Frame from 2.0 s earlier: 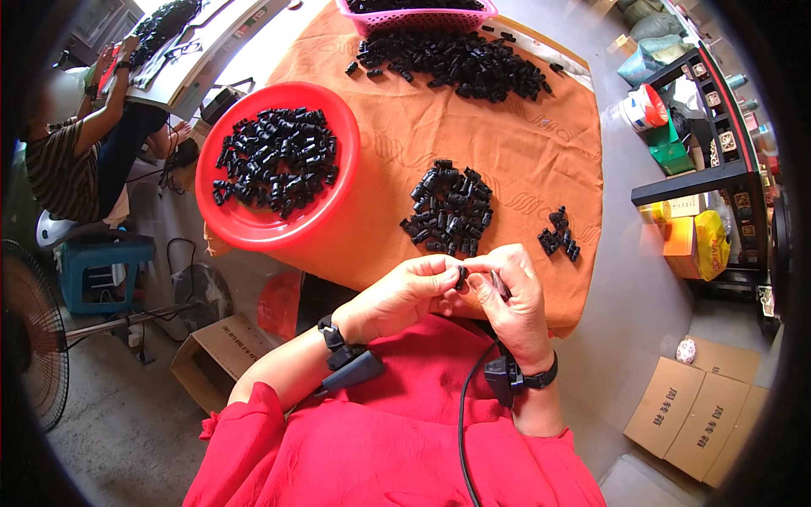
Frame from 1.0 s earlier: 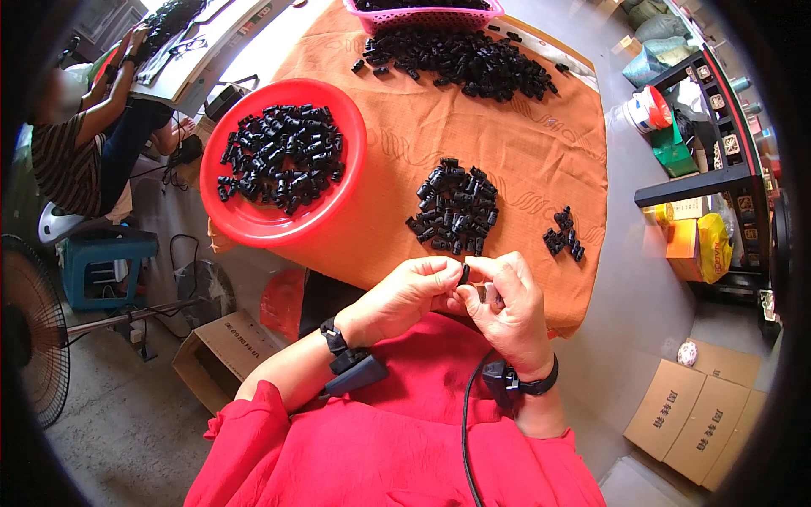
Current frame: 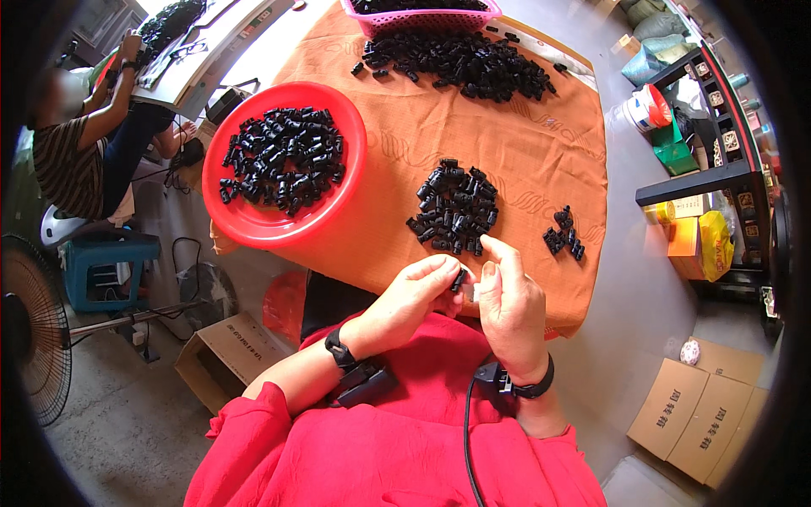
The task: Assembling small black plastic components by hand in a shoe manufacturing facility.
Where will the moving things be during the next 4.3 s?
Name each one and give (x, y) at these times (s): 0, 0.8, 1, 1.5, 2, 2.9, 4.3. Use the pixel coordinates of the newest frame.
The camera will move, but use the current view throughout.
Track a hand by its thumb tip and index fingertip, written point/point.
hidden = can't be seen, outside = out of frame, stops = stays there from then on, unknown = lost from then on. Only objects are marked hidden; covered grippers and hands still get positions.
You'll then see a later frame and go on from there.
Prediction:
small metal trimming blade: (473, 293) (461, 286) (458, 283) (455, 278) (453, 280) (453, 281) (458, 292)
left hand: (453, 262)/(471, 278) (450, 257)/(462, 275) (450, 256)/(460, 274) (445, 253)/(455, 269) (446, 255)/(454, 271) (446, 257)/(452, 272) (450, 258)/(461, 277)
right hand: (487, 267)/(490, 241) (476, 261)/(481, 235) (476, 259)/(480, 232) (472, 254)/(475, 231) (471, 259)/(470, 237) (469, 262)/(466, 241) (475, 268)/(473, 249)

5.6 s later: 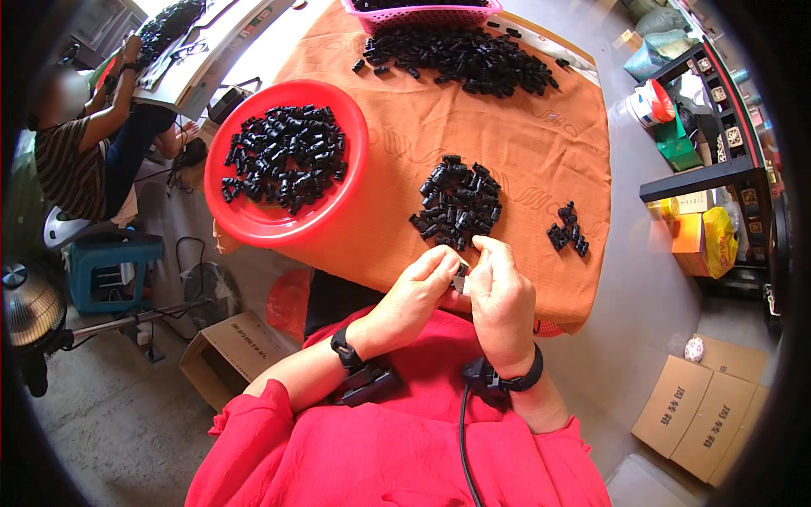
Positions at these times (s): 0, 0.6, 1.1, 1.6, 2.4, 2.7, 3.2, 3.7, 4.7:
small metal trimming blade: (461, 284) (487, 286) (467, 310) (470, 320) (462, 323) (461, 325) (472, 302) (464, 283) (477, 231)
small black plastic component: (460, 271) (456, 276) (454, 281) (458, 281) (459, 269) (460, 278) (458, 273) (464, 266) (474, 215)
left hand: (455, 258)/(461, 272) (453, 258)/(465, 279) (455, 258)/(462, 277) (449, 254)/(466, 272) (448, 252)/(466, 260) (451, 258)/(466, 266) (452, 260)/(466, 266) (454, 252)/(465, 269) (467, 203)/(480, 219)
right hand: (474, 267)/(480, 242) (501, 263)/(501, 239) (464, 276)/(469, 272) (469, 288)/(473, 275) (456, 293)/(474, 267) (454, 296)/(467, 259) (480, 267)/(481, 237) (479, 250)/(482, 223) (491, 200)/(491, 179)

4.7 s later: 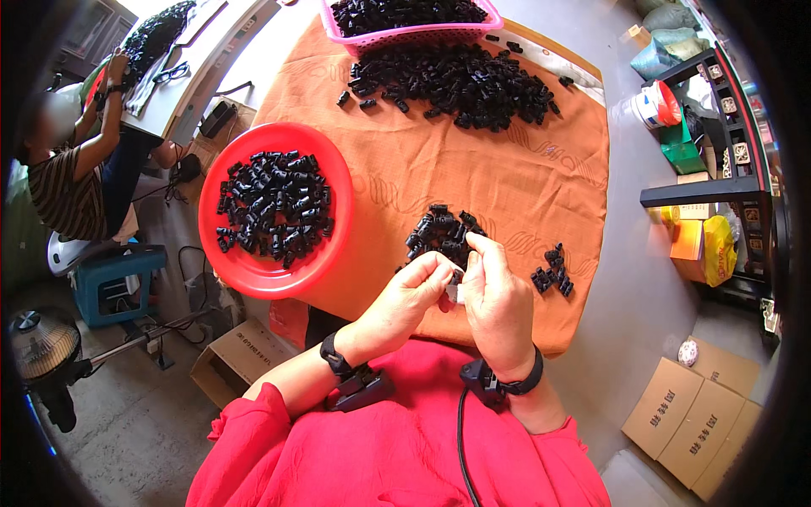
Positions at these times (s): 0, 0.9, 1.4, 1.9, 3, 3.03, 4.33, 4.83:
small metal trimming blade: (456, 293) (495, 277) (463, 323) (456, 298) (481, 287) (480, 288) (461, 315) (462, 318)
small black plastic component: (455, 278) (434, 272) hidden hidden hidden hidden hidden hidden
left hand: (448, 268)/(460, 280) (426, 260)/(449, 262) (402, 279)/(391, 261) (426, 279)/(413, 246) (452, 213)/(447, 215) (452, 222)/(451, 229) (445, 268)/(452, 281) (445, 277)/(450, 290)
right hand: (473, 263)/(474, 240) (512, 246)/(506, 232) (460, 297)/(474, 287) (456, 275)/(468, 266) (485, 258)/(482, 257) (485, 257)/(481, 256) (460, 278)/(453, 266) (461, 281)/(452, 277)

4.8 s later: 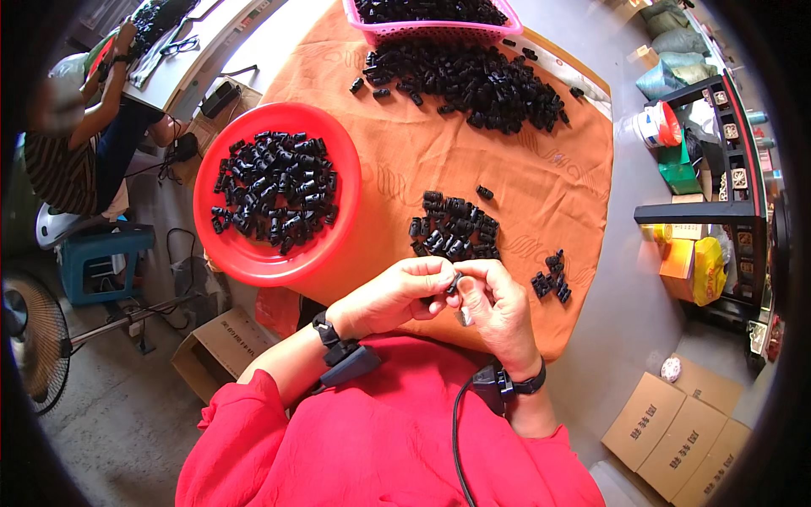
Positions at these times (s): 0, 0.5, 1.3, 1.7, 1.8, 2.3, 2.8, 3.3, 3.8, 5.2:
small metal trimming blade: (465, 317) (464, 323) (461, 332) (462, 326) (463, 324) (463, 321) (459, 324) (468, 315) (457, 329) (456, 296)
right hand: (466, 279)/(457, 275) (455, 292)/(466, 270) (453, 299)/(461, 263) (455, 294)/(458, 273) (458, 289)/(457, 274) (466, 280)/(458, 279) (462, 281)/(455, 270) (469, 277)/(464, 264) (448, 299)/(458, 262) (474, 267)/(476, 247)

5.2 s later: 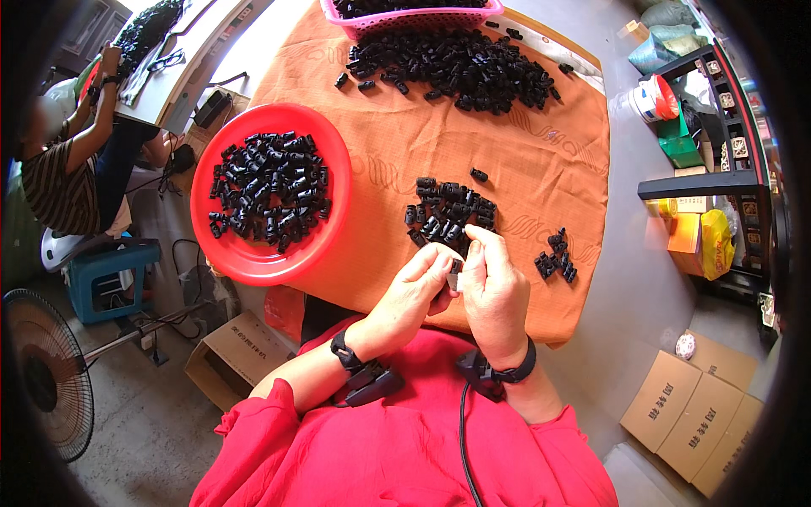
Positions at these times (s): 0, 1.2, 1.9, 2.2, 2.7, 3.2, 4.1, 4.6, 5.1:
small metal trimming blade: (456, 281) (449, 274) (447, 277) (445, 278) (471, 265) (459, 298) (458, 318) (451, 325) (462, 302)
small black plastic component: (456, 267) (448, 261) (445, 265) (446, 265) (439, 280) (446, 276) stops
left hand: (447, 256)/(457, 270) (441, 255)/(446, 266) (437, 257)/(444, 269) (438, 258)/(444, 267) (434, 263)/(442, 276) (445, 263)/(453, 278) (433, 246)/(452, 260) (437, 254)/(452, 273) (442, 259)/(454, 270)

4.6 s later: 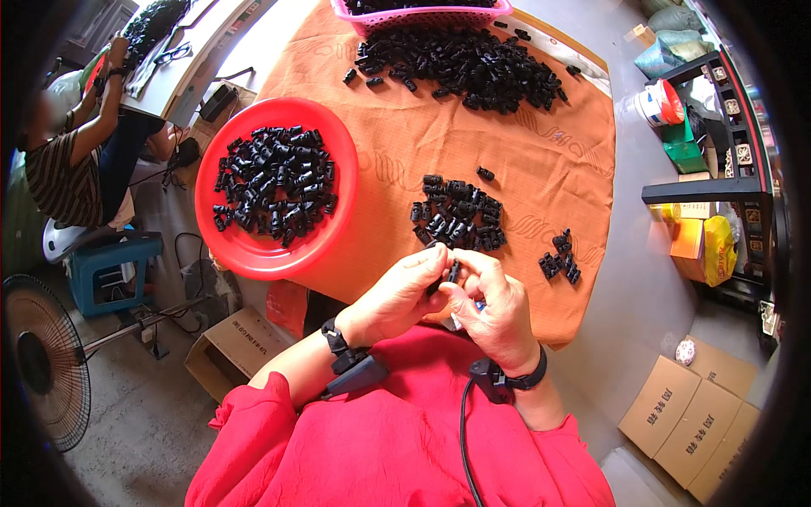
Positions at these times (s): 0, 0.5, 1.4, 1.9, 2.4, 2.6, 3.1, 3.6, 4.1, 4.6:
small metal trimming blade: (455, 323) (466, 300) (459, 289) (455, 283) (455, 284) (457, 286) (463, 284) (463, 291) (457, 288) (457, 289)
right hand: (447, 289)/(457, 250) (476, 261)/(474, 246) unknown

